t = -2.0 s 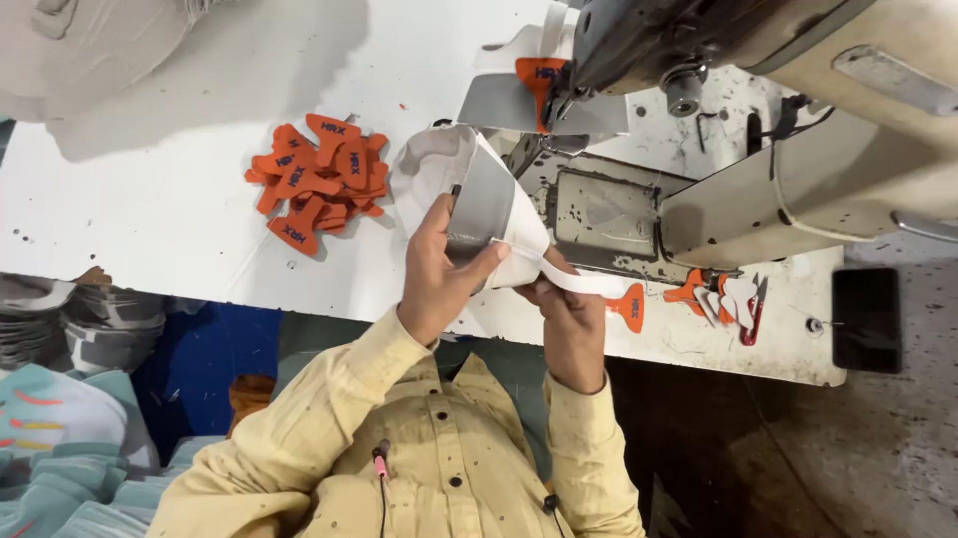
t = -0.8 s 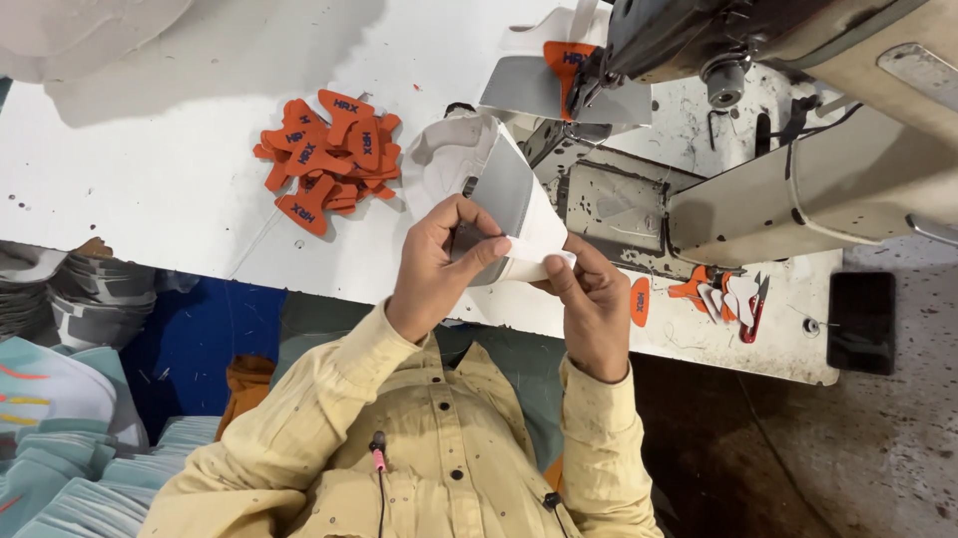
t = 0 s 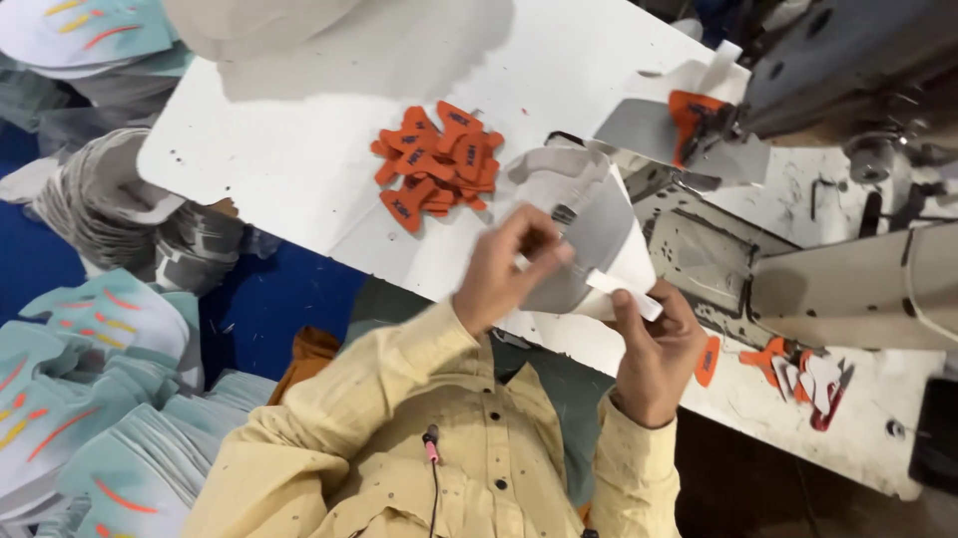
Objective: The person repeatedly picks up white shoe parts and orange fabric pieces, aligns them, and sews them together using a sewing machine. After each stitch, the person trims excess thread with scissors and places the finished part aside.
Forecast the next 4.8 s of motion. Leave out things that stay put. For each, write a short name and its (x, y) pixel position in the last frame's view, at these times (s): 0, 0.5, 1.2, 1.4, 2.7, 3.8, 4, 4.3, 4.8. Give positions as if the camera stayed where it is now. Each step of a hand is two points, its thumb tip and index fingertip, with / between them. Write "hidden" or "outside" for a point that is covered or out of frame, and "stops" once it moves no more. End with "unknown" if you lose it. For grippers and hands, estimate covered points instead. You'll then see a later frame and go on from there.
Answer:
white and grey shoe upper: (591, 232) (587, 232) (602, 211) (602, 210) (588, 280) (659, 217) (660, 206) (665, 195) (680, 190)
orange HRX patch: (457, 123) (507, 171) (604, 265) (605, 265) (586, 322) (659, 215) (660, 202) (662, 190) (665, 185)
left hand: (565, 252)/(550, 240) (446, 117)/(449, 111) (599, 260)/(607, 239) (598, 260)/(608, 239) (583, 323)/(585, 282) (654, 217)/(664, 151) (653, 207)/(655, 148) (659, 187)/(671, 120) (651, 183)/(666, 118)
right hand: (621, 293)/(628, 279) (634, 288)/(640, 277) (633, 280)/(635, 265) (631, 280)/(632, 263) (650, 360)/(671, 324) (718, 272)/(689, 193) (717, 258)/(696, 183) (721, 242)/(695, 168) (716, 245)/(709, 196)

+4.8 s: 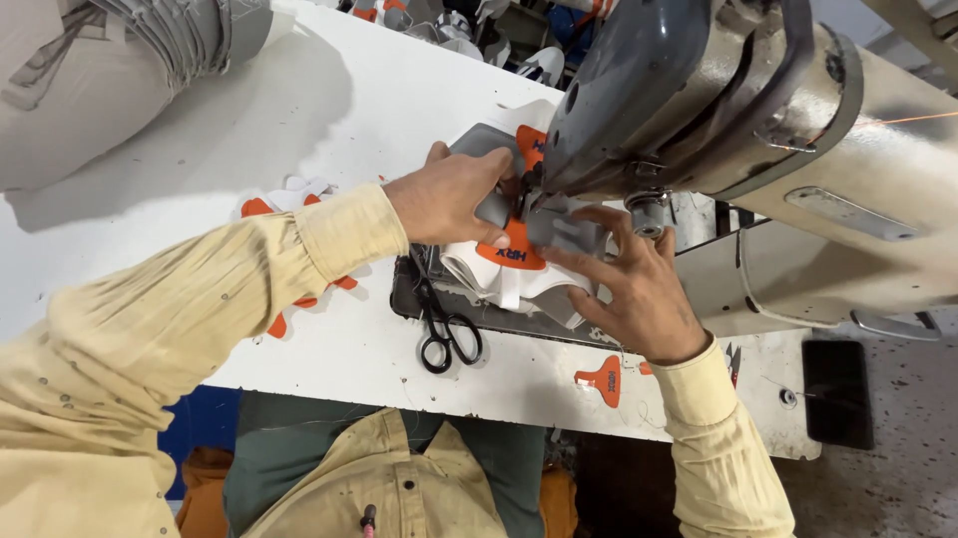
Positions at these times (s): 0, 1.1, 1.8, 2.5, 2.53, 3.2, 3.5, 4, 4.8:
white and grey shoe upper with orange patch: (512, 140) (512, 140) (512, 140) (512, 140) (512, 140) (512, 140) (512, 140) (512, 140) (425, 182)
white and grey shoe upper: (527, 251) (523, 243) (503, 231) (485, 235) (485, 235) (499, 248) (502, 246) (487, 245) (498, 252)
orange HRX patch: (513, 248) (499, 216) (502, 197) (492, 197) (492, 196) (489, 233) (496, 225) (487, 214) (502, 216)
black scissors: (440, 323) (440, 323) (440, 323) (440, 323) (440, 323) (440, 323) (440, 323) (440, 323) (434, 361)
left hand: (502, 247)/(501, 183) (507, 203)/(568, 166) (495, 194)/(523, 157) (486, 200)/(484, 146) (486, 201)/(483, 146) (489, 264)/(460, 217) (502, 251)/(465, 224) (470, 256)/(441, 231) (409, 215)/(393, 180)
right hand: (569, 296)/(548, 257) (529, 287)/(526, 241) (543, 263)/(537, 229) (559, 252)/(537, 219) (559, 252)/(537, 218) (563, 204)/(559, 199) (547, 182)/(549, 165) (578, 287)/(574, 280) (429, 388)/(436, 375)

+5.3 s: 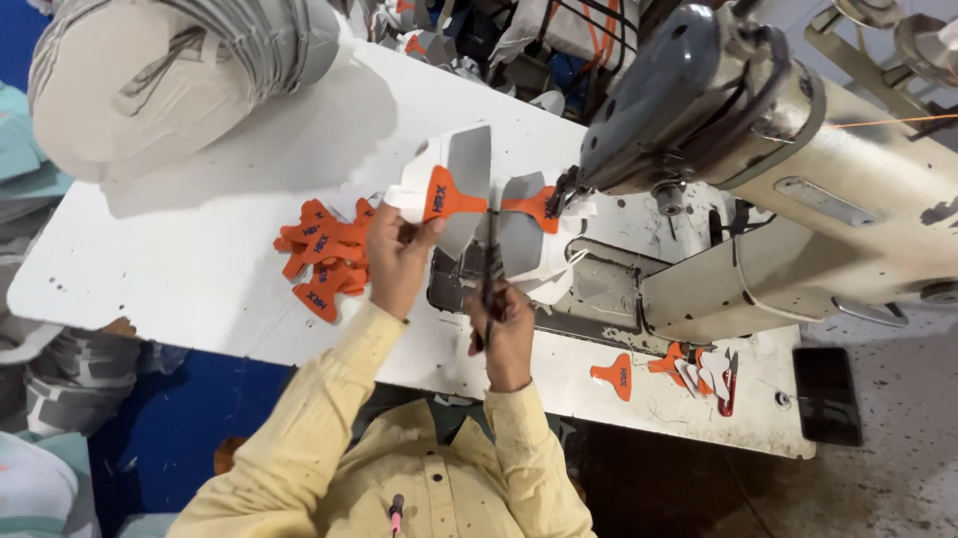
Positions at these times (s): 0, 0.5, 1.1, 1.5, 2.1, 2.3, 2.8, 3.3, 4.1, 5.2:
white and grey shoe upper: (533, 239) (526, 236) (537, 225) (532, 228) (529, 225) (528, 224) (529, 227) (545, 228) (542, 201) (551, 193)
orange HRX patch: (539, 206) (528, 203) (536, 190) (530, 187) (530, 182) (529, 179) (527, 216) (542, 225) (537, 192) (554, 183)
black scissors: (491, 276) (481, 326) stops
left hand: (440, 218)/(425, 200) (525, 212)/(530, 216) (542, 210)/(539, 191) (530, 206)/(518, 196) (483, 204)/(479, 182) (484, 191)/(498, 166) (492, 269)/(515, 229) (537, 285)/(543, 242) (507, 230)/(524, 209) (65, 205)/(41, 199)
right hand: (473, 292)/(480, 291) (542, 285)/(557, 260) (554, 274)/(555, 241) (569, 266)/(562, 226) (564, 263)/(561, 225) (565, 260)/(562, 223) (575, 254)/(558, 229) (589, 228)/(570, 213) (668, 268)/(657, 239) (558, 374)/(548, 363)

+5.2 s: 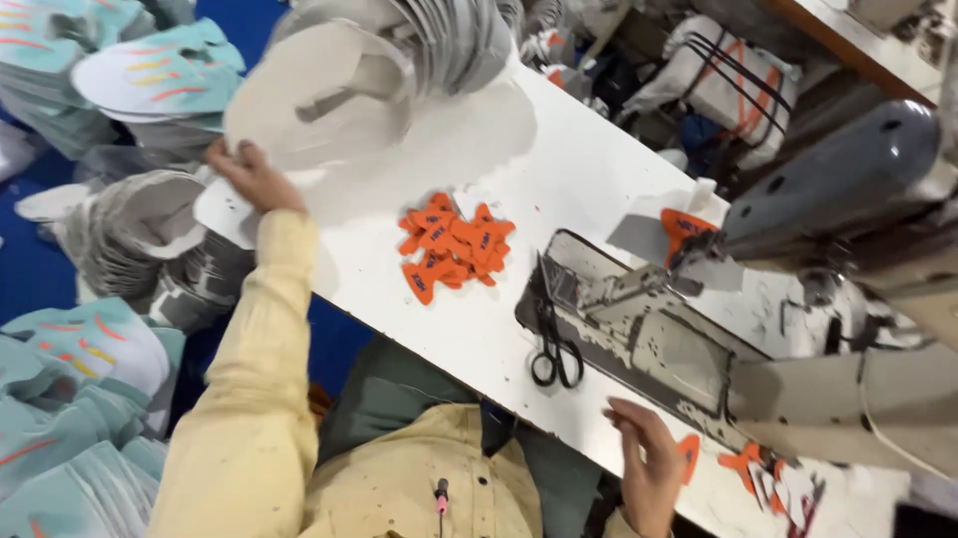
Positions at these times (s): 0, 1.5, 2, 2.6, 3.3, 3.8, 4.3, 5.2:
white and grey shoe upper: (228, 206) (586, 283) (583, 285) (586, 289) (579, 301) (574, 301) (584, 298) (587, 283)
orange HRX patch: (421, 278) (421, 278) (421, 278) (421, 278) (421, 278) (406, 252) (515, 291) (620, 329)
left hand: (242, 145)/(227, 136) (595, 336)/(584, 273) (596, 332)/(569, 326) (593, 340)/(568, 324) (585, 341)/(560, 324) (411, 243)/(400, 228) (497, 290)/(495, 278) (590, 328)/(587, 317)
right hand: (625, 421)/(617, 406) (617, 353)/(618, 334) (618, 356)/(612, 340) (621, 355)/(615, 343) (610, 358)/(617, 346) (617, 355)/(625, 346) (627, 350)/(630, 341) (622, 343)/(626, 331)

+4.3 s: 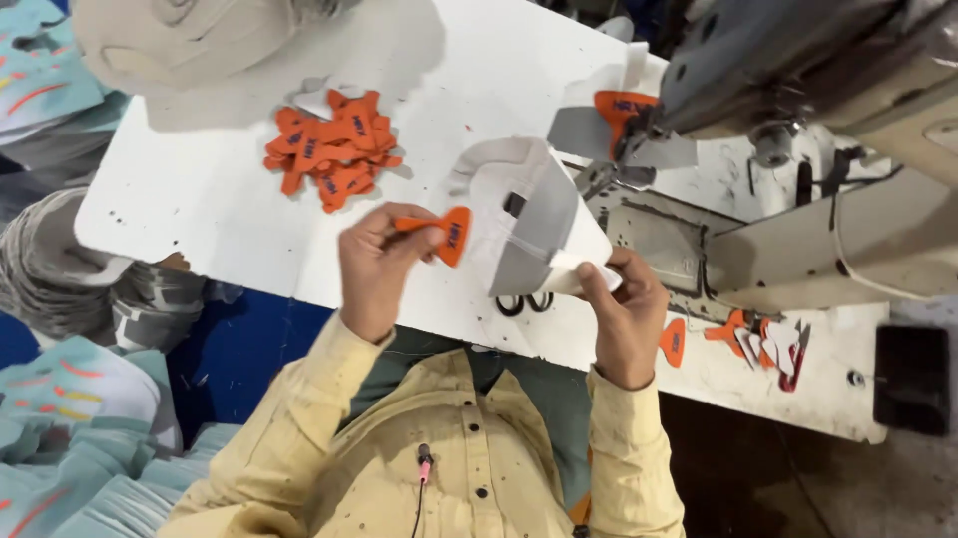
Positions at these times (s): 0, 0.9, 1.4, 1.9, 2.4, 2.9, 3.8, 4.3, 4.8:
white and grey shoe upper: (536, 221) (533, 204) (532, 204) (524, 212) (564, 320) (601, 282) (601, 194) (611, 188) (606, 178)
orange HRX patch: (443, 233) (555, 250) (552, 252) (538, 263) (565, 349) (596, 278) (598, 185) (601, 177) (598, 150)
left hand: (437, 234)/(433, 222) (546, 252)/(541, 241) (544, 254)/(536, 244) (533, 268)/(526, 263) (560, 357)/(566, 307) (595, 288)/(595, 249) (590, 187)/(594, 125) (584, 175)/(585, 109) (594, 124)/(645, 99)
right hand: (589, 266)/(591, 255) (582, 260)/(585, 246) (573, 265)/(582, 248) (548, 277)/(569, 251) (601, 350)/(614, 302) (641, 316)/(615, 260) (657, 229)/(628, 166) (659, 228)/(640, 196) (623, 223)/(621, 174)

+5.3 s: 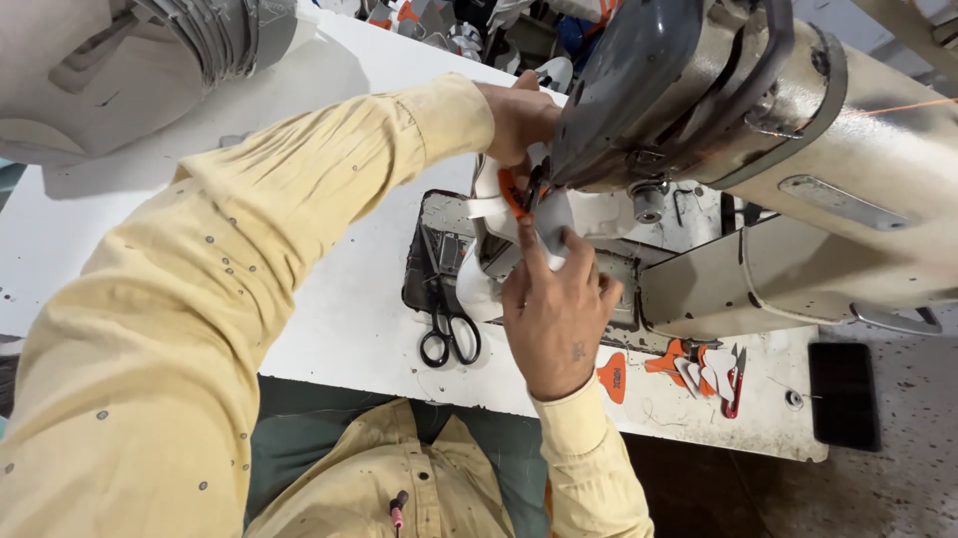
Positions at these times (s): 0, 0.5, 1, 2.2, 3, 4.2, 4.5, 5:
white and grey shoe upper: (599, 212) (599, 212) (599, 212) (599, 212) (443, 183) hidden hidden hidden
orange HRX patch: (529, 160) (529, 160) (529, 160) (529, 160) (432, 198) hidden hidden hidden
white and grey shoe upper: (524, 224) (509, 219) (503, 219) (519, 233) (512, 243) (510, 238) stops
black scissors: (445, 318) (445, 318) (445, 318) (445, 318) (438, 334) (454, 340) stops
left hand: (520, 179)/(577, 156) (503, 190)/(510, 152) (499, 190)/(498, 144) (514, 220)/(473, 207) (426, 225)/(404, 217) (521, 226)/(511, 215) (520, 216)/(519, 203) (513, 207)/(505, 202)
right hand: (522, 270)/(529, 219) (573, 251)/(551, 215) (573, 248)/(548, 215) (578, 191)/(579, 174) (446, 369)/(450, 351) (523, 293)/(528, 268) (525, 289)/(527, 257) (560, 269)/(548, 230)

